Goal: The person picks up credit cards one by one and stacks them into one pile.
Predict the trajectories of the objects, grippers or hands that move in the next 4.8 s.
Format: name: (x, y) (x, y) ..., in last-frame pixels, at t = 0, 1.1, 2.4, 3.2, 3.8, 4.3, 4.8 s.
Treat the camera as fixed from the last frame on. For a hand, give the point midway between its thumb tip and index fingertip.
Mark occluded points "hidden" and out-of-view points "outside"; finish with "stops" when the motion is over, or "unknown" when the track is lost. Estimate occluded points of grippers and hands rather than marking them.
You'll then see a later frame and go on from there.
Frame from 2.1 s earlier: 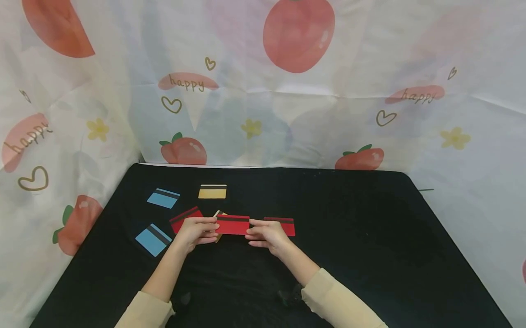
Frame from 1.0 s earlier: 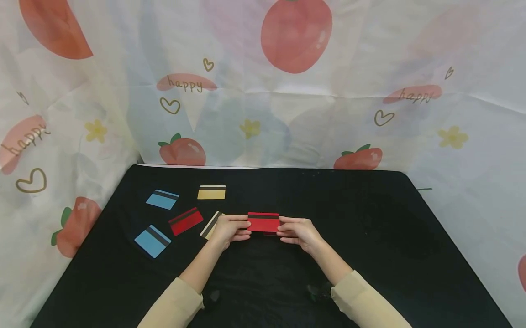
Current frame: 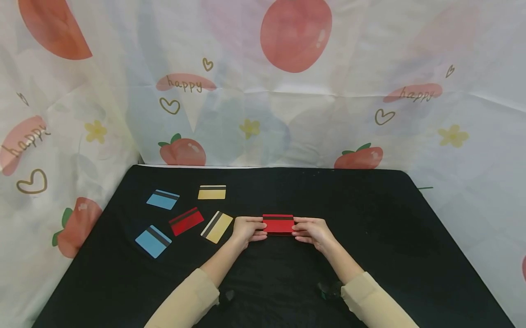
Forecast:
left hand: (274, 221) (275, 222) (276, 223) (276, 224) (275, 223) (263, 217) (237, 215)
right hand: (303, 222) (304, 223) (302, 225) (302, 225) (302, 225) (301, 218) (287, 211)

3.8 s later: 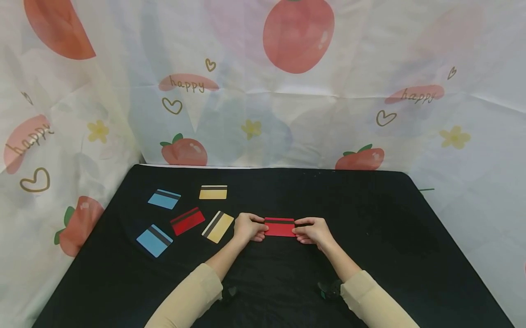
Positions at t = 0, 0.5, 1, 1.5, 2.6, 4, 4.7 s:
left hand: (276, 223) (265, 217) (238, 215) (218, 222) (209, 234) (216, 232) (216, 229)
right hand: (303, 225) (302, 218) (289, 212) (269, 207) (243, 207) (242, 210) (241, 213)

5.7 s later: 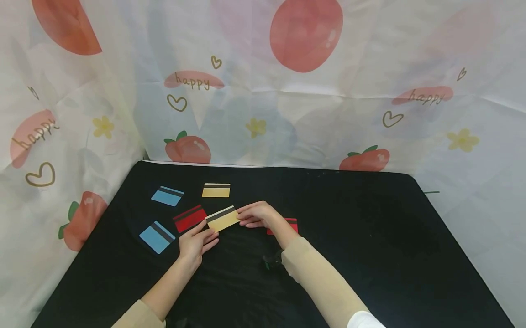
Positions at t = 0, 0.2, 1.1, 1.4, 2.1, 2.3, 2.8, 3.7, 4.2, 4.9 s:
gold credit card: (223, 219) (225, 217) (248, 213) (256, 213) (273, 217) (276, 218) (282, 222) (283, 226) stops
left hand: (220, 223) (222, 219) (243, 214) (252, 214) (269, 215) (272, 217) (278, 220) (279, 224) stops
right hand: (246, 213) (250, 212) (271, 210) (280, 211) (297, 216) (299, 218) (305, 222) (307, 225) stops

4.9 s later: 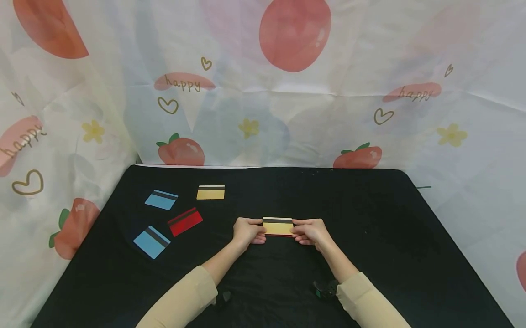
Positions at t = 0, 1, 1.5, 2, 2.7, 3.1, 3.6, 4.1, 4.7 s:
left hand: (274, 224) (275, 226) (274, 225) (272, 223) (248, 204) (227, 194) (211, 189) (202, 186) (200, 182)
right hand: (300, 225) (301, 226) (301, 226) (303, 220) (290, 201) (277, 196) (263, 188) (251, 186) (245, 185)

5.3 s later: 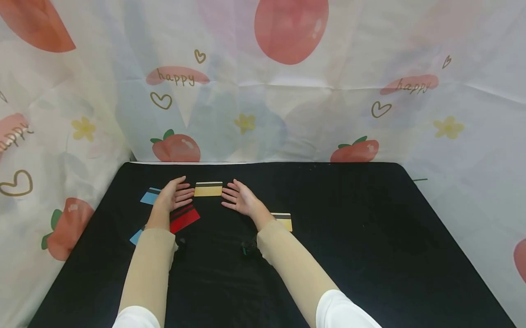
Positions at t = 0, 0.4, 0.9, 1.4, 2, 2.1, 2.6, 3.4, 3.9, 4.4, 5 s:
gold credit card: (209, 189) (209, 190) (209, 191) (209, 191) (210, 191) (211, 191) (215, 192) (226, 193) (236, 197) (247, 201) (261, 207)
left hand: (197, 179) (200, 184) (203, 186) (205, 189) (206, 189) (206, 189) (211, 190) (223, 193) (232, 197) (244, 201) (258, 206)

